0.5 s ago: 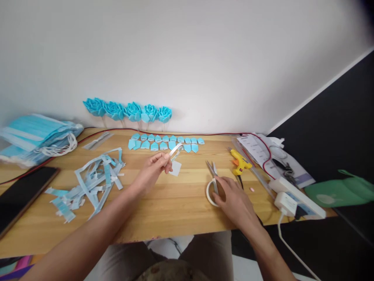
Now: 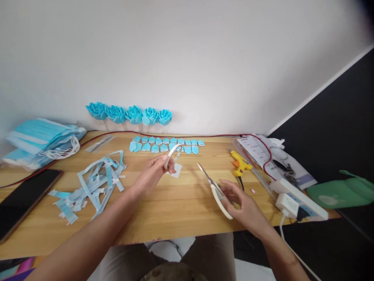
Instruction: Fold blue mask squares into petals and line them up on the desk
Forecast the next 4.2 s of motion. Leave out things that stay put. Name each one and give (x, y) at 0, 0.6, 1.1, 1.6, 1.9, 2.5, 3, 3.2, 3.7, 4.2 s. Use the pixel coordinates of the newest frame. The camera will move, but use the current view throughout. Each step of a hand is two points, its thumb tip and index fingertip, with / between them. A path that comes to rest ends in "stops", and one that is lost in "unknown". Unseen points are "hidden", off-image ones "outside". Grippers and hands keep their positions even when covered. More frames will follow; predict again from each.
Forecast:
white-handled scissors: (214, 187) (199, 201) (193, 188) (193, 185) (194, 186) (191, 190) (189, 187) (190, 187) (194, 187) (199, 191)
white tape roll: (172, 157) (177, 159) (180, 162) (181, 162) (182, 162) (181, 162) (186, 165) (186, 166) (188, 164) (180, 158)
left hand: (167, 155)/(173, 165) (168, 159)/(178, 169) (169, 160)/(182, 172) (173, 167)/(184, 173) (176, 172)/(184, 174) (178, 172)/(183, 181) (183, 181)/(184, 188) (184, 183)/(183, 191) (182, 175)/(184, 180) (173, 163)/(177, 172)
right hand: (219, 198)/(218, 181) (214, 209)/(187, 198) (207, 196)/(181, 188) (208, 189)/(182, 187) (209, 192)/(182, 189) (204, 198)/(181, 194) (204, 197)/(178, 192) (204, 196)/(178, 191) (200, 194)/(180, 191) (210, 199)/(190, 195)

